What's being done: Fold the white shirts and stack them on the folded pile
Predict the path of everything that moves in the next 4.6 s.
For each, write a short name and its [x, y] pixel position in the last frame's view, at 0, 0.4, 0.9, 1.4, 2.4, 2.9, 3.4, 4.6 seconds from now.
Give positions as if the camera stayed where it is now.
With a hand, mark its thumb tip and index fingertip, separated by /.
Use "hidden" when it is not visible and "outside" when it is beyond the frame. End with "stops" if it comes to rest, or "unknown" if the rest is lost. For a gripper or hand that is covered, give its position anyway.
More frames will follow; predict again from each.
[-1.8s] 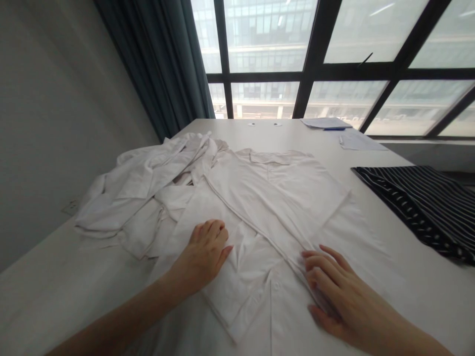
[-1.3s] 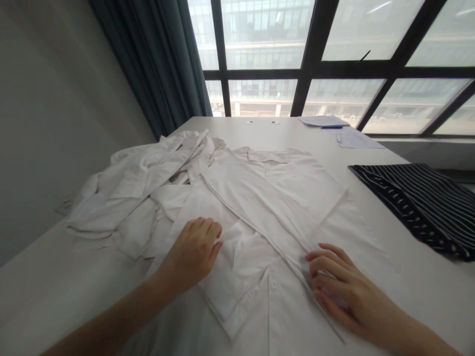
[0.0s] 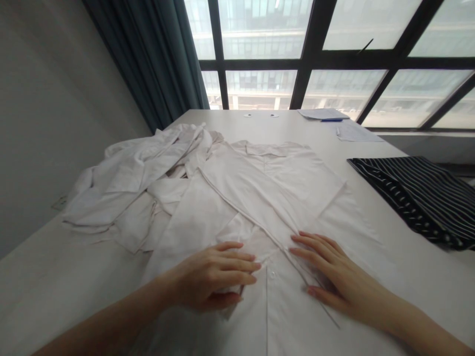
white button-up shirt: [265, 232] [265, 233] [265, 233] [265, 233] [266, 229] [266, 222] [271, 215] [267, 251]
left hand: [241, 297]/[259, 287] [242, 295]/[250, 286] [244, 304]/[265, 270] [238, 307]/[264, 278] [239, 181]/[242, 172] [239, 182]/[242, 172] [226, 150]/[209, 123] [211, 217]/[224, 209]
right hand: [308, 286]/[289, 255] [307, 286]/[289, 254] [307, 293]/[286, 255] [305, 294]/[286, 257] [313, 163]/[319, 155] [309, 143]/[312, 142] unknown

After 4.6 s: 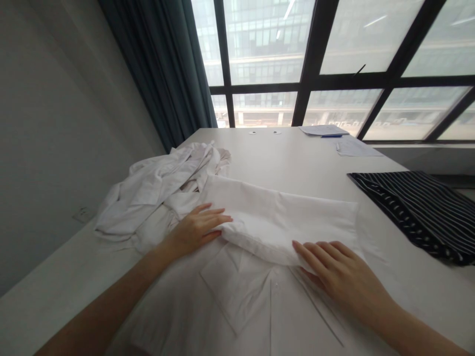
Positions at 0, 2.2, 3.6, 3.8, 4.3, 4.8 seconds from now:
white button-up shirt: [271, 259] [285, 272] [270, 236] stops
left hand: [220, 228]/[231, 220] [207, 201]/[208, 199] [248, 272]/[252, 259] [241, 264]/[252, 258] [245, 287]/[262, 274] [231, 278]/[257, 274]
right hand: [308, 263]/[295, 246] [354, 212]/[349, 210] [316, 266]/[303, 256] [324, 262]/[311, 261] [315, 280]/[315, 287] [335, 289]/[301, 273]

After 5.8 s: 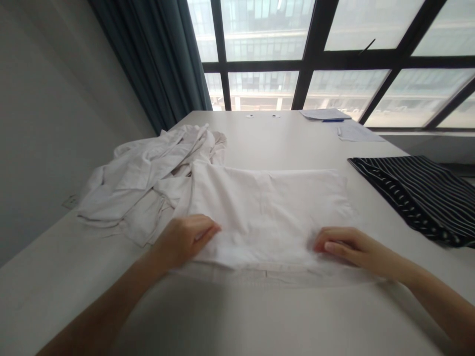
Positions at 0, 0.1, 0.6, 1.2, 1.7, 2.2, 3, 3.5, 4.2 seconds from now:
left hand: [216, 229]/[216, 235] [201, 211]/[198, 217] [198, 211]/[192, 201] [195, 221]/[199, 216] [193, 228]/[193, 226] [250, 287]/[239, 264] [222, 266]/[236, 266] [220, 271]/[228, 272] [242, 270]/[231, 271]
right hand: [324, 247]/[320, 255] [328, 225]/[326, 232] [349, 212]/[353, 208] [350, 212]/[348, 207] [347, 213]/[350, 209] [319, 280]/[310, 271] [340, 270]/[324, 265] [353, 282]/[317, 265] [304, 268]/[287, 245]

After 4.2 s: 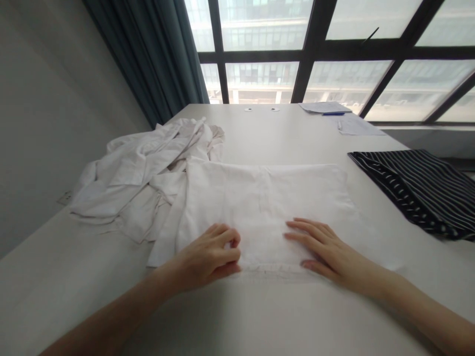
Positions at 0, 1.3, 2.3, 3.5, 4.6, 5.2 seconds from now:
left hand: [240, 266]/[229, 267] [245, 291]/[258, 243] [260, 198]/[255, 179] [229, 174]/[228, 164] [199, 160]/[204, 156] [248, 184]/[246, 171]
right hand: [303, 262]/[286, 240] [302, 257]/[282, 237] [299, 179]/[299, 169] [322, 179]/[323, 168] [322, 173]/[320, 168] [323, 173]/[320, 169]

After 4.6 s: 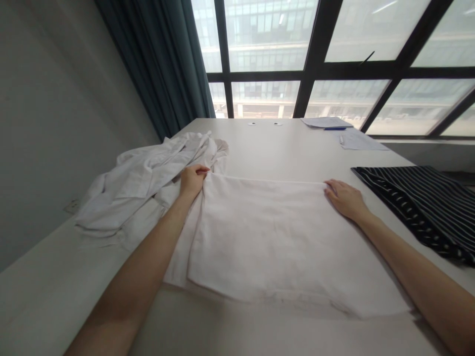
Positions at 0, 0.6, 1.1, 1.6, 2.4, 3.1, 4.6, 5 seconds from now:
left hand: [203, 173]/[209, 169] [251, 197]/[249, 184] [234, 188]/[227, 176] [236, 189]/[238, 178] [257, 201]/[258, 189] [245, 195]/[257, 189] [247, 194]/[258, 194] [254, 199]/[262, 191]
right hand: [326, 188]/[324, 183] [327, 188]/[324, 183] [328, 188]/[325, 183] [326, 189]/[322, 178] [314, 194]/[306, 186] stops

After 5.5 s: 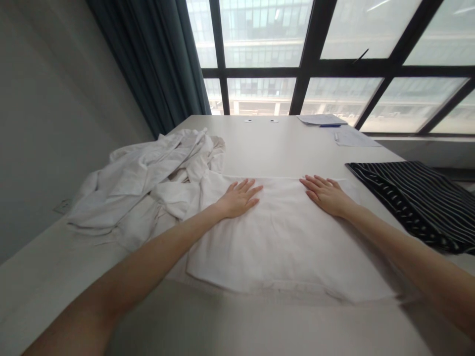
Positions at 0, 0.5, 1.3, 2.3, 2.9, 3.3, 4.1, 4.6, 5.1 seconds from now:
left hand: [258, 199]/[262, 187] [274, 194]/[271, 180] [276, 192]/[269, 179] [240, 189]/[234, 176] [258, 191]/[263, 182] [257, 191]/[262, 182] [262, 268]/[269, 236] [228, 246]/[227, 215] [252, 212]/[246, 192]
right hand: [306, 190]/[299, 180] [283, 191]/[276, 181] [280, 190]/[277, 179] [332, 191]/[334, 180] [270, 233]/[258, 212] [280, 304]/[252, 272] [290, 246]/[279, 224] stops

